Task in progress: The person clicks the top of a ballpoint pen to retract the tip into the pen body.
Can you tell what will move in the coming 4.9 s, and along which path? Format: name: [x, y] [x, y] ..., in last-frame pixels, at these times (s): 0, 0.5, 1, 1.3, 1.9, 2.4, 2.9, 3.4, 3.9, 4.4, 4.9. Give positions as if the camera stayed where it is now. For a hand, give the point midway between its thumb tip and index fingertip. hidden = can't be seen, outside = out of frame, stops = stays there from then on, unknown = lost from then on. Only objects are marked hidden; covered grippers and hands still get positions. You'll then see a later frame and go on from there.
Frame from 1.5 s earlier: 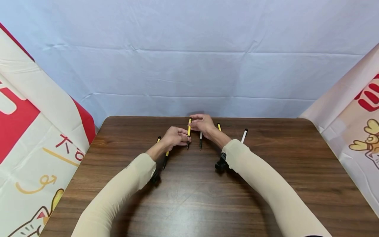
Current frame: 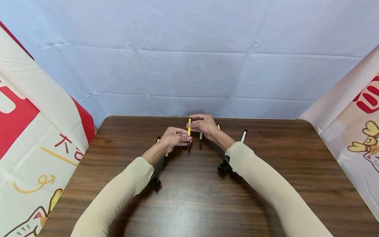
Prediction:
yellow ballpoint pen with black grip: [189, 134] [189, 135] [189, 136] [188, 137] [186, 142] [184, 146] [183, 149] [182, 150] stops
left hand: [195, 136] [194, 136] [194, 139] [194, 141] [192, 146] [189, 150] [187, 153] [187, 155] stops
right hand: [193, 120] [194, 121] [193, 122] [193, 125] [191, 129] [189, 133] [187, 136] [187, 138] stops

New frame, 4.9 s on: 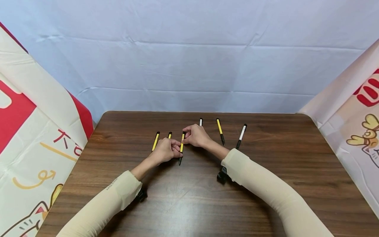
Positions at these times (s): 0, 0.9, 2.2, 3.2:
white ballpoint pen with black grip: [201, 122] [201, 122] [201, 122] [202, 130]
left hand: [186, 151] [186, 146] [197, 133] [204, 132]
right hand: [186, 136] [191, 132] [208, 121] [205, 120]

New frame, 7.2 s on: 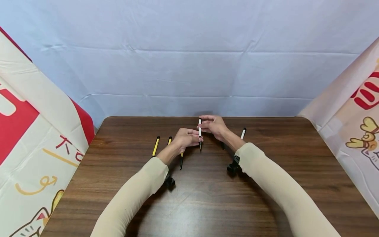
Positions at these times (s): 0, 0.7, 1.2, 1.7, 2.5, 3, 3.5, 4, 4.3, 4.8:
white ballpoint pen with black grip: [200, 134] [201, 135] [200, 134] [200, 137] [199, 141] [197, 146] [195, 149] [195, 149] stops
left hand: [205, 136] [206, 136] [205, 136] [206, 140] [204, 146] [202, 150] [201, 152] stops
right hand: [204, 121] [205, 121] [204, 121] [204, 124] [203, 129] [201, 133] [200, 136] [199, 138] stops

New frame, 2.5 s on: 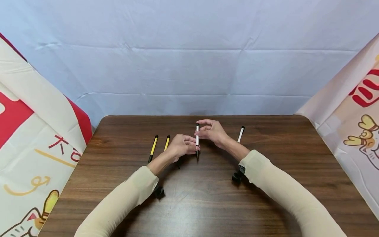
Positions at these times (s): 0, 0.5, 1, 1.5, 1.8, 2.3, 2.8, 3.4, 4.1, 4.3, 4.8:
white ballpoint pen with black grip: [197, 140] [196, 145] [193, 147] [193, 148] [193, 149] [193, 151] [192, 151] [193, 152] [193, 156] stops
left hand: [203, 145] [201, 149] [199, 151] [198, 152] [198, 152] [198, 153] [198, 153] [198, 150] [204, 142] [207, 140] [216, 135]
right hand: [201, 128] [200, 132] [198, 135] [198, 137] [198, 138] [197, 139] [197, 140] [199, 140] [209, 132] [213, 129] [222, 123]

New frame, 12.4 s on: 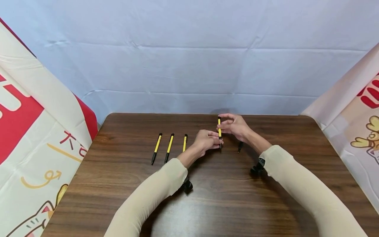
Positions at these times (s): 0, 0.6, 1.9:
yellow ballpoint pen with black grip: [220, 133] [216, 138] [210, 149]
left hand: [226, 138] [222, 144] [215, 156]
right hand: [223, 121] [220, 125] [215, 136]

